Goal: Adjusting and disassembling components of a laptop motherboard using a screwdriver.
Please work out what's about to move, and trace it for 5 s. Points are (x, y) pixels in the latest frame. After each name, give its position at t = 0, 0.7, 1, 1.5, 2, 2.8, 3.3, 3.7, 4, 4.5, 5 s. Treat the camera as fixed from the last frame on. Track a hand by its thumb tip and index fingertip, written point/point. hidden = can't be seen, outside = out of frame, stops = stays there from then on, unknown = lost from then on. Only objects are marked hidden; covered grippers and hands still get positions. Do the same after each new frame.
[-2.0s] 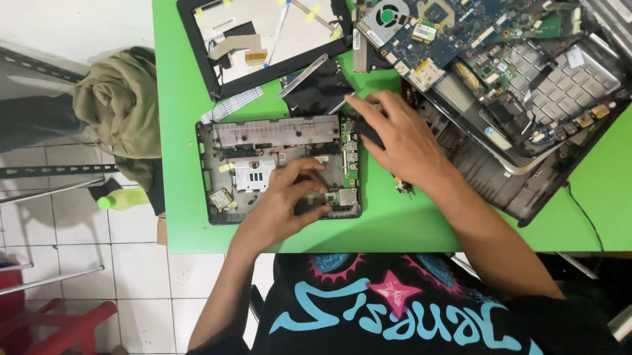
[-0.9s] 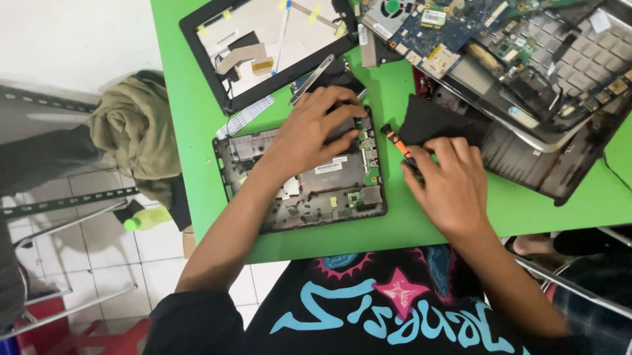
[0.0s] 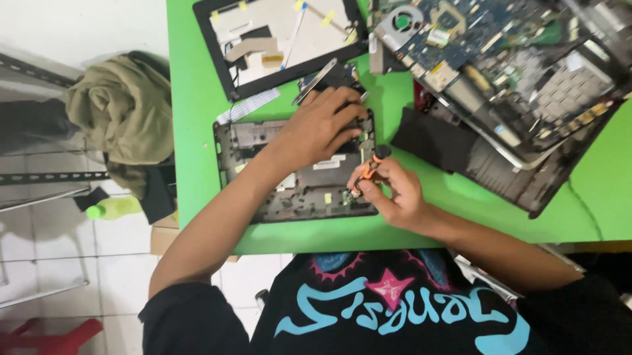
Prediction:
orange and black screwdriver: (369, 170) (362, 186) (366, 185) (362, 184) (362, 183) (353, 192) (353, 187) (356, 182) (353, 183) (355, 177) (366, 181)
left hand: (361, 133)/(361, 117) (353, 125)/(357, 111) (348, 116)/(349, 104) (348, 119)/(348, 103) (348, 120)/(349, 104) (339, 174)/(370, 178) (361, 194)/(375, 178) (368, 191)/(376, 175) (356, 181)/(372, 172) (363, 184)/(360, 159) (368, 187)/(375, 167)
right hand: (360, 182)/(359, 170) (362, 191)/(363, 177) (363, 187)/(364, 174) (360, 185)/(358, 174) (357, 181)/(360, 171) (349, 193)/(351, 183) (358, 183)/(357, 188) (353, 183)/(361, 178) (359, 179)/(363, 179) (357, 180)/(358, 173) (352, 189)/(357, 177)

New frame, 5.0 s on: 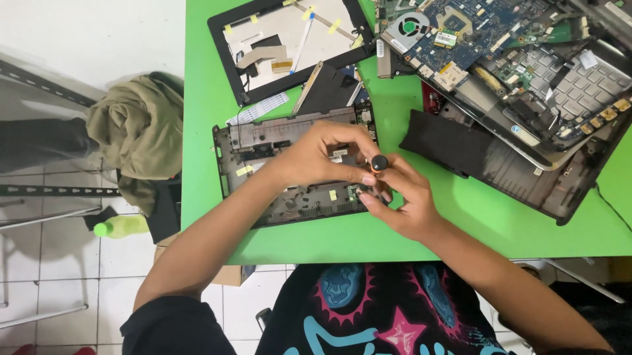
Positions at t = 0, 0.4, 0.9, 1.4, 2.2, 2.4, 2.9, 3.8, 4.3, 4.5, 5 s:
orange and black screwdriver: (375, 171) (370, 165) (370, 162) (367, 160) (367, 160) (368, 165) (367, 165) (365, 159) (366, 158) (367, 160) (368, 163)
left hand: (377, 185)/(385, 162) (374, 175)/(387, 157) (371, 173)/(386, 150) (366, 176)/(373, 151) (372, 160)/(383, 142) (370, 168)/(378, 148) (367, 159)/(385, 147) (373, 169)/(383, 151) (372, 165)/(377, 145) (371, 162)/(378, 142) (370, 159)/(380, 146)
right hand: (361, 193)/(366, 180) (366, 183)/(366, 170) (365, 178)/(366, 166) (360, 184)/(368, 176) (363, 181)/(367, 164) (359, 188)/(363, 172) (362, 186)/(363, 173) (362, 183)/(367, 174) (360, 182)/(361, 172) (364, 180)/(365, 171) (366, 182)/(363, 171)

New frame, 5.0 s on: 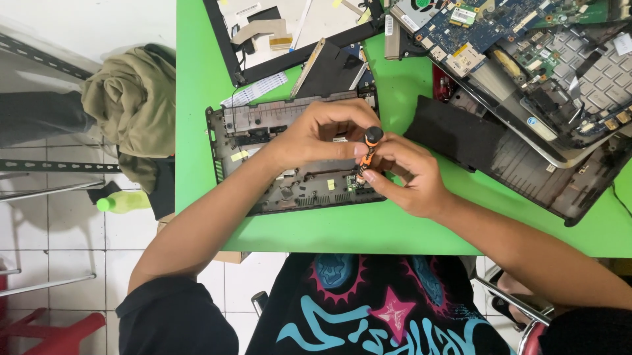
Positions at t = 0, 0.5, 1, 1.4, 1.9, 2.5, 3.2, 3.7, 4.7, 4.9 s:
orange and black screwdriver: (368, 154) (367, 156) (368, 158) (368, 157) (367, 156) (367, 171) (372, 161) (368, 151) stops
left hand: (370, 151)/(382, 137) (370, 153)/(381, 139) (369, 156)/(380, 142) (369, 154)/(381, 140) (369, 154)/(381, 140) (371, 190)/(374, 165) (375, 170)/(391, 148) (378, 171)/(387, 138) (375, 160)/(370, 137) (381, 170)/(373, 142)
right hand: (365, 173)/(363, 162) (363, 173)/(361, 162) (363, 174)/(365, 165) (365, 174)/(364, 163) (366, 173)/(364, 161) (356, 191)/(366, 179) (367, 178)/(367, 173) (360, 177)/(361, 153) (361, 171)/(357, 158) (359, 177)/(363, 160)

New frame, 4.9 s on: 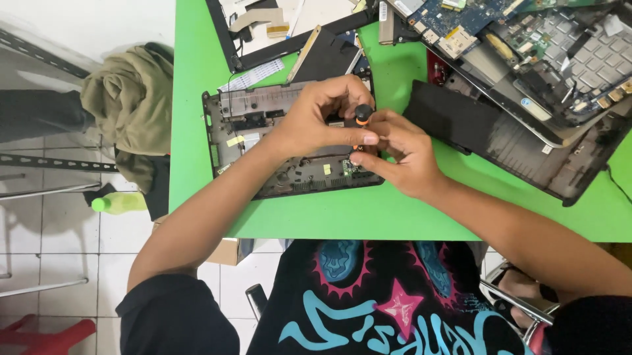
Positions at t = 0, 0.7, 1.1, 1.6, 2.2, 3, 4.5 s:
orange and black screwdriver: (360, 131) (361, 143) (363, 136) (366, 137) (429, 92) (423, 91) (384, 71)
left hand: (377, 143)/(368, 115) (369, 147)/(378, 111) (373, 150)/(375, 120) (360, 114)/(382, 106) (369, 124)/(376, 103) (376, 114)/(385, 95) (340, 102)/(346, 81)
right hand: (354, 156)/(359, 139) (359, 158)/(354, 147) (354, 161)/(361, 136) (367, 150)/(360, 134) (417, 103)/(426, 85) (415, 103)/(414, 85) (375, 87)/(372, 73)

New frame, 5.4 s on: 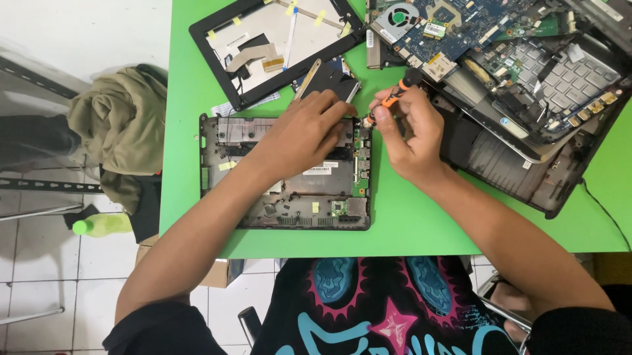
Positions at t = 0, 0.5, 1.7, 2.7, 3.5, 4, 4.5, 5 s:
orange and black screwdriver: (391, 99) (377, 100) (362, 103) (368, 100) (372, 95) stops
left hand: (340, 126)/(350, 116) (342, 130)/(346, 123) (347, 123)/(353, 111) (363, 131)/(357, 104) (370, 130)/(366, 111) (364, 130)/(370, 110) (366, 128)/(368, 105) (362, 129)/(368, 105)
right hand: (383, 108)/(381, 97) (370, 108)/(369, 98) (357, 116)/(353, 101) (363, 108)/(377, 76) (367, 100)/(377, 63) (366, 104)/(373, 78) (372, 105)/(377, 68) (377, 105)/(376, 70)

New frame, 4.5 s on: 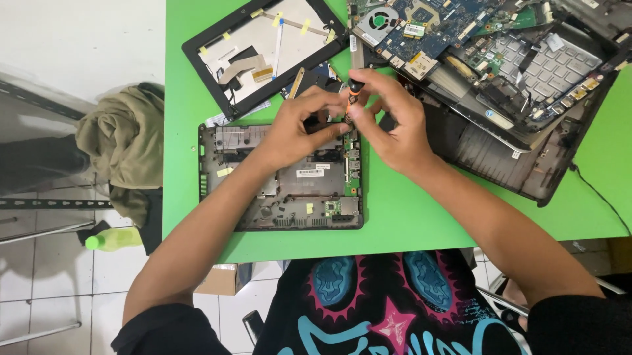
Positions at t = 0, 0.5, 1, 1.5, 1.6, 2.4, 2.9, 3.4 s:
orange and black screwdriver: (353, 98) (354, 99) (353, 100) (351, 101) (354, 97) (341, 107) (361, 92) (362, 93)
right hand: (353, 105)/(354, 70) (357, 105)/(352, 72) (354, 109)/(354, 68) (353, 111)/(358, 65) (356, 105)/(355, 68) (341, 119)/(343, 92) (357, 101)/(356, 89) (361, 101)/(361, 98)

